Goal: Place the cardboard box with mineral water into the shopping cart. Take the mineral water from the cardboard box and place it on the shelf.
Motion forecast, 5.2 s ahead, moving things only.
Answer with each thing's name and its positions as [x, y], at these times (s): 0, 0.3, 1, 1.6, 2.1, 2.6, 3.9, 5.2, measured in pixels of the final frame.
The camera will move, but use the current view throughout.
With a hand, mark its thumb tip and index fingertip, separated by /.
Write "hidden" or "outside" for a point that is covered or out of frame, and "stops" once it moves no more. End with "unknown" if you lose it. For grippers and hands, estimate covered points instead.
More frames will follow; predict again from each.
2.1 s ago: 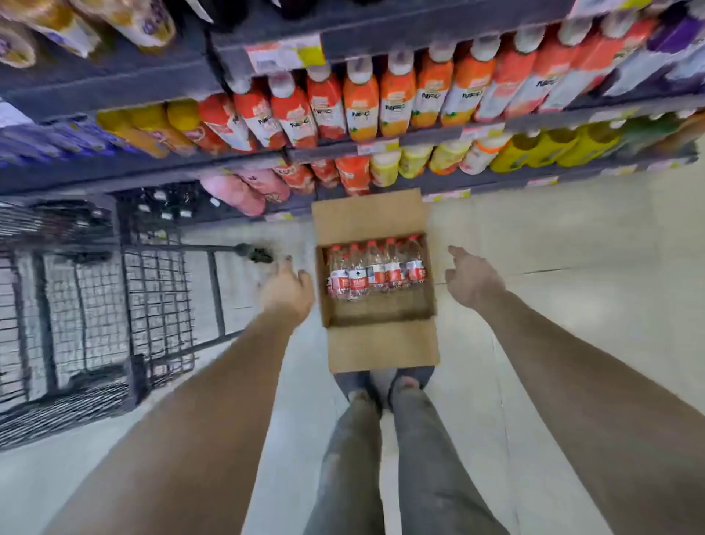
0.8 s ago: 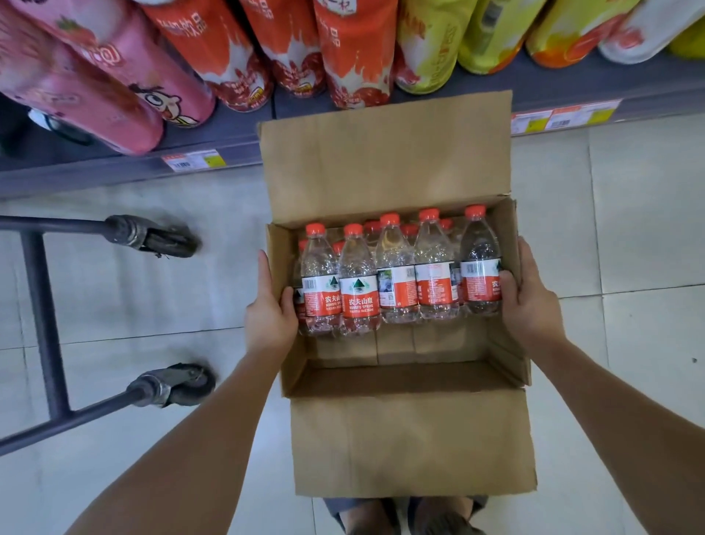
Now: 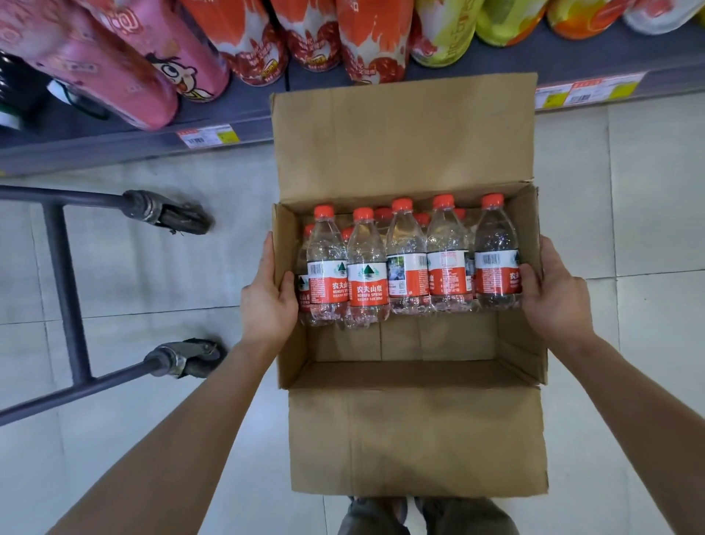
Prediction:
open cardboard box: [409, 289] [426, 315] hidden hidden hidden hidden hidden outside
left hand: [285, 273]/[262, 231] [257, 293]/[227, 239] unknown
right hand: [523, 265]/[535, 236] [576, 278]/[591, 237] unknown

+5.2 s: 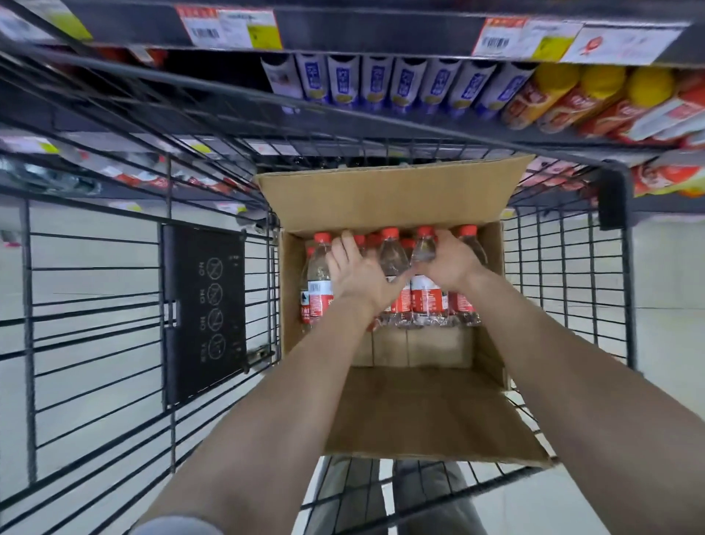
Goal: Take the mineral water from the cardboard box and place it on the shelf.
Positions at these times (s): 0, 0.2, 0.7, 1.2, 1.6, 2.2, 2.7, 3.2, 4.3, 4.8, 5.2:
red-capped water bottle: [426, 280] [426, 279] [436, 278] [471, 296] outside hidden hidden hidden hidden hidden hidden
red-capped water bottle: [393, 276] [392, 278] [393, 282] [378, 264] [276, 265] hidden hidden hidden hidden outside outside
left hand: [411, 269]/[368, 260] [421, 281]/[371, 269] [416, 297]/[385, 258] [426, 308]/[383, 243] unknown
right hand: [409, 267]/[430, 240] [410, 280]/[436, 245] [419, 286]/[435, 257] [439, 309]/[473, 257] outside/[661, 236] unknown

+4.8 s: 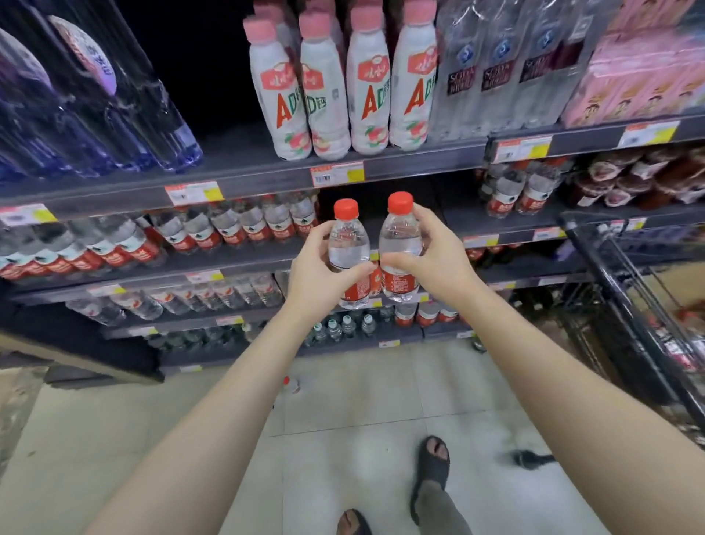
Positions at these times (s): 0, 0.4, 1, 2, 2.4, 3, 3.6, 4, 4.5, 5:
red-capped water bottle: [400, 248] [408, 239] [386, 247] [341, 197] [338, 179] [331, 155] [331, 149] [331, 147] [328, 152] [327, 156]
red-capped water bottle: [349, 254] [373, 248] [362, 273] [330, 263] [338, 266] [328, 247] [321, 240] [322, 239] [328, 247] [328, 247]
left hand: [374, 265]/[345, 221] [384, 257]/[359, 227] [366, 257]/[348, 232] [336, 250]/[313, 216] [341, 248]/[328, 228] [332, 234]/[320, 210] [324, 233]/[310, 203] [325, 231]/[311, 201] [330, 235]/[322, 213] [332, 232]/[323, 210]
right hand: [382, 258]/[398, 205] [396, 246]/[399, 205] [380, 249]/[377, 225] [330, 202]/[338, 164] [329, 184]/[339, 156] [323, 160]/[331, 138] [322, 155]/[333, 130] [323, 152]/[333, 130] [320, 162]/[330, 134] [326, 173]/[334, 155]

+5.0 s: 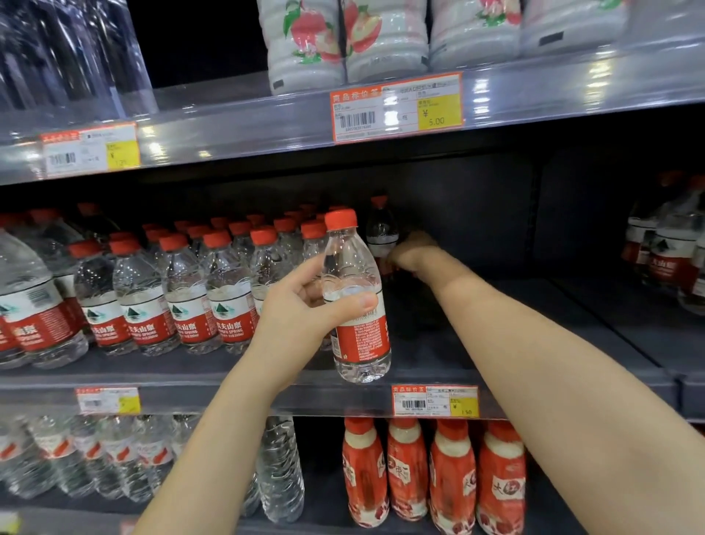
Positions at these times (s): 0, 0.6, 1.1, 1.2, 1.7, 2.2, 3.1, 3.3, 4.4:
red-capped water bottle: [354, 297] [388, 291] [392, 280] [386, 275] [383, 259] [381, 255] [401, 265] [401, 265] hidden
left hand: [373, 301]/[359, 252] [407, 287]/[369, 239] [362, 307]/[340, 241] [363, 309]/[343, 248] [354, 313]/[343, 262] [354, 308]/[344, 262] [417, 321]/[405, 275] [457, 325]/[441, 280] unknown
right hand: [377, 257]/[392, 241] [385, 315]/[383, 253] [375, 296]/[395, 249] [370, 292]/[392, 245] [370, 274]/[391, 237] [366, 270]/[387, 236] [456, 300]/[453, 260] [492, 309]/[478, 265] unknown

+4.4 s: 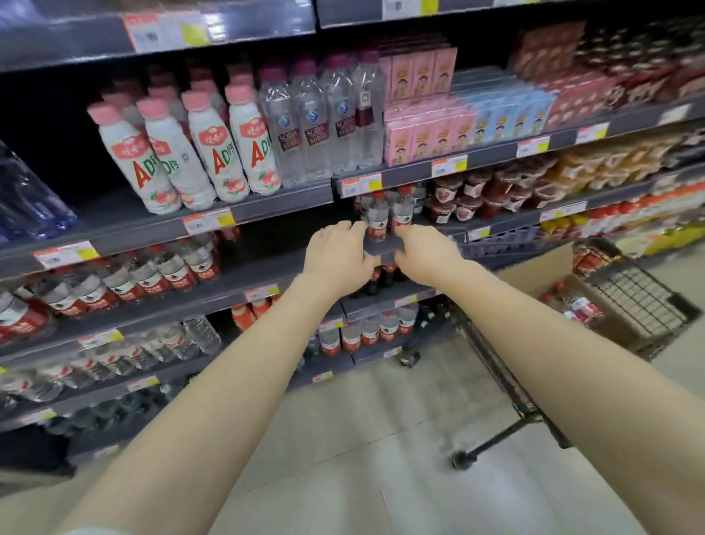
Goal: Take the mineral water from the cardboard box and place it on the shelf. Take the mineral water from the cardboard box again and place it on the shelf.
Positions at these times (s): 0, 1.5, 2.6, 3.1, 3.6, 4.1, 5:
red-capped water bottle: hidden [600, 294] [526, 333] [539, 312] [554, 253] [583, 202] [624, 268]
red-capped water bottle: hidden [575, 307] [508, 332] [520, 317] [542, 259] [561, 225] [600, 409]
left hand: [364, 252]/[361, 224] [570, 274]/[547, 267] [524, 333]/[499, 334] [536, 317]/[508, 313] [554, 266]/[526, 255] [562, 236]/[530, 220] [555, 365]/[425, 365]
right hand: [403, 249]/[400, 243] [612, 267]/[607, 266] [532, 335]/[528, 327] [546, 317]/[533, 305] [560, 268]/[543, 249] [571, 226]/[554, 196] [539, 324]/[479, 230]

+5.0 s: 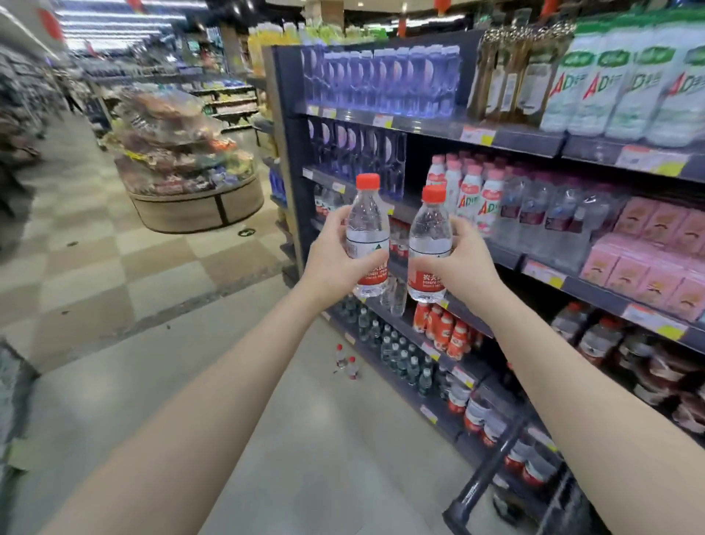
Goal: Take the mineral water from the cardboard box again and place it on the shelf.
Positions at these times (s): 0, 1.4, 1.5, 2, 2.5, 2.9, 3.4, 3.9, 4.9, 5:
red-capped water bottle: [430, 245] [358, 197] [364, 207] [367, 262] [373, 272] [395, 265] [404, 259] stops
red-capped water bottle: [367, 236] [362, 207] [368, 217] [387, 259] [391, 264] [397, 261] [402, 260] [402, 261] [423, 265] [425, 265]
left hand: [387, 253]/[360, 211] [369, 224]/[374, 205] [374, 234]/[380, 215] [397, 269]/[403, 248] [406, 269]/[410, 250] [412, 268]/[418, 249] [416, 267]/[419, 248] [416, 268]/[422, 249] [422, 262]/[426, 249] [419, 262]/[424, 249]
right hand: [409, 261]/[429, 225] [373, 228]/[394, 219] [378, 236]/[398, 227] [405, 271]/[419, 264] [420, 265]/[435, 257] [435, 262]/[455, 256] [443, 256]/[462, 250] [450, 263]/[470, 261] [428, 268]/[446, 258] [428, 270]/[447, 260]

